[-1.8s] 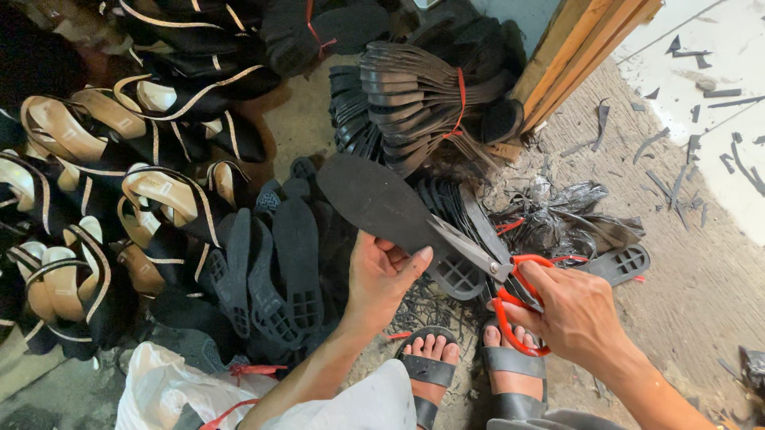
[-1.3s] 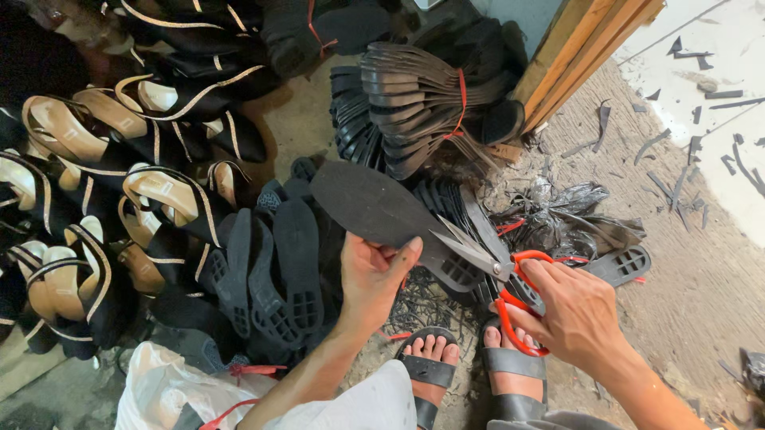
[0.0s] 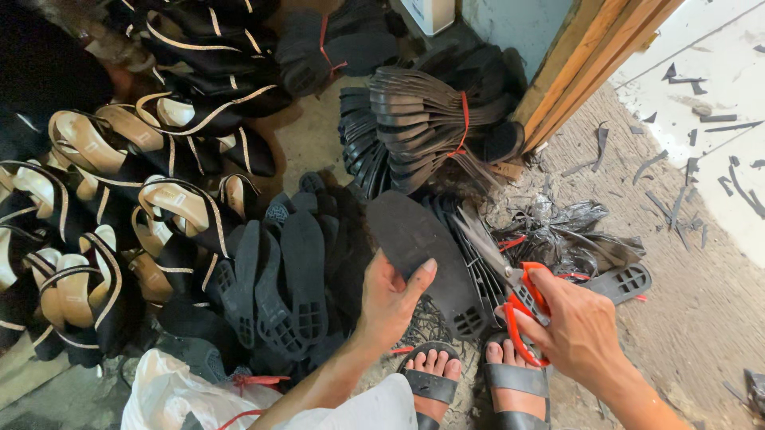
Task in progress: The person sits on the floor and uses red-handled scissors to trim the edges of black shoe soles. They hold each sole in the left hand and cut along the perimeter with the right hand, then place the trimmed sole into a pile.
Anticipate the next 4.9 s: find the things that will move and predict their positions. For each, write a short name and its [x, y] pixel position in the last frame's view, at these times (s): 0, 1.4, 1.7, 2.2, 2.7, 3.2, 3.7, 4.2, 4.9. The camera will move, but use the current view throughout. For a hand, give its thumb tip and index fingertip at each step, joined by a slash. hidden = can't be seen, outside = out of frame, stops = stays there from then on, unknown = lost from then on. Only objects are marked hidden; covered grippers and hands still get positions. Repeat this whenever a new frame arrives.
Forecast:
red-handled scissors: [512, 277] [513, 278] [520, 275] [534, 263] [528, 262] [520, 260] [510, 253] [509, 267] [508, 286]
black shoe sole: [427, 260] [454, 285] [462, 281] [389, 271] [351, 266] hidden hidden hidden hidden
black shoe sole: hidden hidden hidden hidden hidden hidden hidden [461, 261] [435, 263]
left hand: [429, 267]/[425, 245] [456, 288]/[452, 260] [463, 285]/[456, 245] [382, 276]/[370, 224] [344, 236]/[331, 203] [422, 271]/[425, 247] [467, 289]/[473, 260] [452, 253]/[457, 251] [424, 245]/[427, 239]
right hand: [509, 311]/[532, 279] [509, 313]/[532, 275] [517, 306]/[535, 264] [526, 293]/[546, 267] [525, 283]/[540, 257] [521, 296]/[549, 291] [499, 286]/[526, 271] [491, 311]/[524, 292] [496, 314]/[533, 306]

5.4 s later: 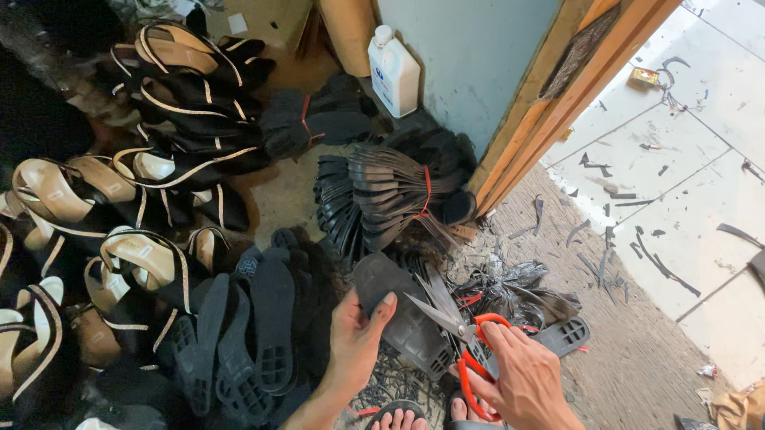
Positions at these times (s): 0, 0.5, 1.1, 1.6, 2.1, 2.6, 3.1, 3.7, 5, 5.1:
red-handled scissors: [466, 331] [466, 334] [468, 331] [470, 328] [474, 325] [475, 321] [479, 317] [475, 321] [502, 307] [489, 311]
black shoe sole: [403, 313] [407, 318] [413, 332] [418, 339] [410, 345] [392, 334] [384, 336] [381, 343] [339, 279] [353, 283]
left hand: [391, 300]/[393, 289] [399, 304]/[399, 298] [409, 311]/[410, 302] [417, 317]/[417, 300] [413, 319]/[414, 297] [407, 313]/[410, 283] [404, 315]/[410, 285] [400, 327]/[416, 286] [381, 314]/[365, 256] [374, 287]/[349, 244]
right hand: [460, 366]/[481, 324] [459, 370]/[482, 328] [466, 368]/[487, 331] [470, 363]/[487, 324] [474, 362]/[493, 326] [478, 357]/[494, 320] [482, 354]/[499, 312] [485, 360]/[494, 312] [496, 334]/[510, 316] [482, 343]/[503, 321]

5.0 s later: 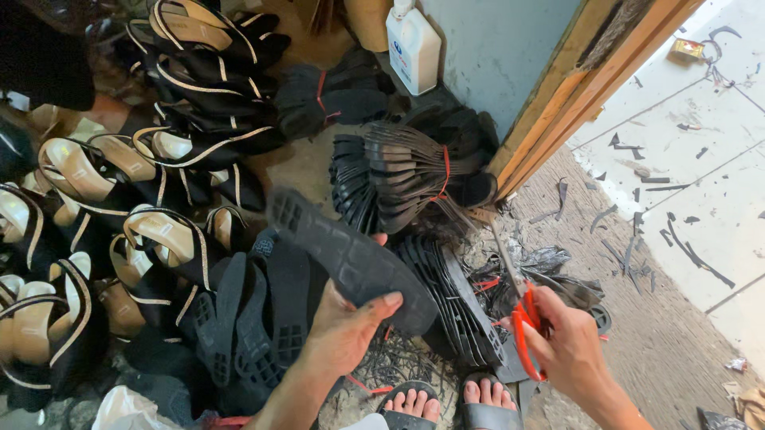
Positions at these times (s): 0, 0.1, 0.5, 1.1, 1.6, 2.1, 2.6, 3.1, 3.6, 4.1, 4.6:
red-handled scissors: [520, 293] [505, 297] [479, 301] [482, 312] [481, 307] stops
black shoe sole: [354, 260] [368, 265] [372, 276] [370, 262] [393, 273] [392, 270] [389, 263] [397, 263] [409, 264] [417, 271] [429, 286]
left hand: [395, 296]/[380, 238] [389, 270]/[364, 226] [416, 282]/[383, 243] [405, 276]/[365, 227] [432, 301]/[392, 242] [423, 287]/[406, 257] [408, 277]/[398, 254] [399, 268]/[396, 253] [426, 285]/[413, 266] [415, 276]/[388, 240] [414, 270]/[404, 250]
right hand: [513, 320]/[528, 303] [497, 328]/[520, 307] [474, 338]/[502, 295] [483, 350]/[501, 312] [481, 346]/[499, 305] [478, 345]/[498, 304] [486, 339]/[503, 301] [485, 339]/[503, 305] [487, 341]/[505, 299] [492, 339]/[508, 300] [483, 341]/[502, 301]

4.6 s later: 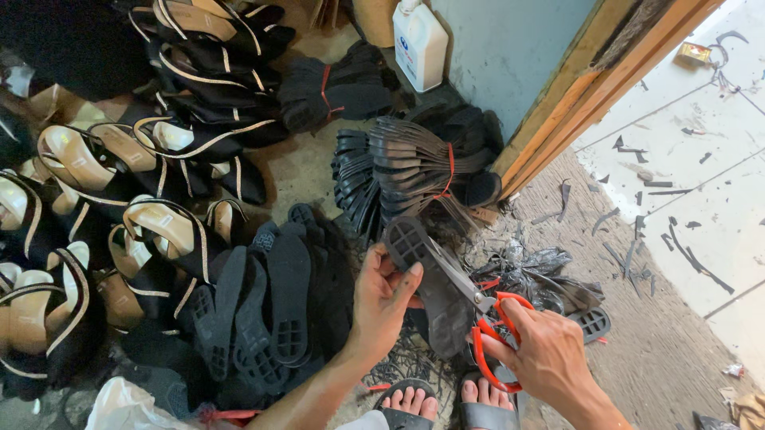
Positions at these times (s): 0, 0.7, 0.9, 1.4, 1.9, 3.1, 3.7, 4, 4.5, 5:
red-handled scissors: [483, 302] [490, 296] [492, 296] [493, 296] [494, 298] [525, 268] [513, 282] [526, 268] [508, 268] [534, 266]
black shoe sole: [430, 284] [419, 303] [414, 301] [397, 298] [392, 307] [409, 285] [387, 290] [391, 285] [392, 282] [393, 223]
left hand: [415, 268]/[405, 247] [422, 276]/[422, 254] [420, 276]/[426, 254] [415, 272]/[424, 247] [419, 284]/[432, 263] [439, 255]/[443, 245] [421, 272]/[428, 265] [421, 258]/[426, 249] [419, 252]/[418, 246] [436, 268]/[434, 221]
right hand: [483, 341]/[503, 302] [483, 329]/[510, 301] [490, 332]/[515, 301] [493, 336]/[515, 295] [500, 338]/[517, 295] [529, 306]/[548, 263] [525, 324]/[537, 281] [525, 309]/[548, 268] [514, 313]/[534, 273] [525, 284]/[547, 283]

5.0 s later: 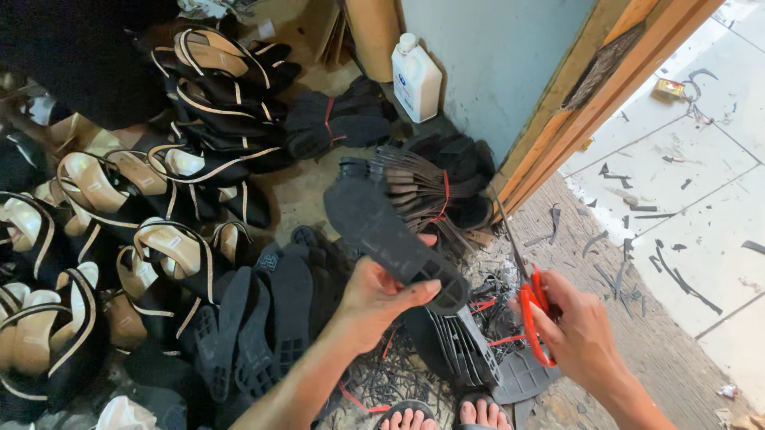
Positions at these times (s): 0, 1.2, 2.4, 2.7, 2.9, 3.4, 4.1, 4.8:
red-handled scissors: [527, 284] [491, 292] stops
black shoe sole: [393, 242] [382, 230] [391, 234] [379, 218] [394, 230] [405, 242] [408, 249] [415, 254]
left hand: [434, 285]/[432, 241] [423, 259]/[382, 201] [425, 283]/[413, 239] [387, 244]/[379, 222] [405, 250]/[392, 224] [401, 247]/[398, 233] [410, 256]/[406, 248] [425, 266]/[417, 251]
right hand: [519, 301]/[540, 301] [487, 331]/[513, 292] [489, 334]/[504, 292] [493, 330]/[508, 286] [489, 331]/[508, 287] [488, 330]/[505, 286] [484, 332]/[508, 296] [485, 330]/[512, 295]

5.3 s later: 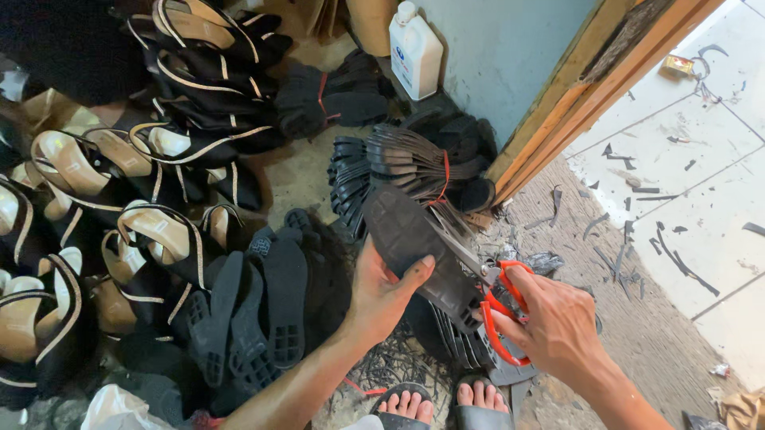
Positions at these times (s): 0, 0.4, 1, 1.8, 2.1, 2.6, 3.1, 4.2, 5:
red-handled scissors: [489, 275] [492, 280] [491, 277] [516, 273] [515, 279] [494, 279] [494, 267] [519, 263] [486, 265]
black shoe sole: [422, 256] [423, 256] [430, 274] [432, 238] [361, 206] [353, 211] [343, 211] [398, 236] [415, 241]
left hand: [429, 261]/[412, 228] [415, 244]/[414, 229] [429, 256]/[428, 233] [459, 295]/[454, 236] [391, 233]/[372, 184] [371, 219]/[359, 195] [366, 220]/[349, 206] [417, 263]/[401, 228] [414, 260]/[414, 235]
right hand: [491, 314]/[510, 277] [489, 319]/[513, 281] [492, 319]/[513, 281] [487, 312]/[490, 290] [499, 300]/[523, 295] [490, 314]/[516, 274] [490, 302]/[515, 273] [476, 311]/[493, 286] [479, 298]/[506, 267]

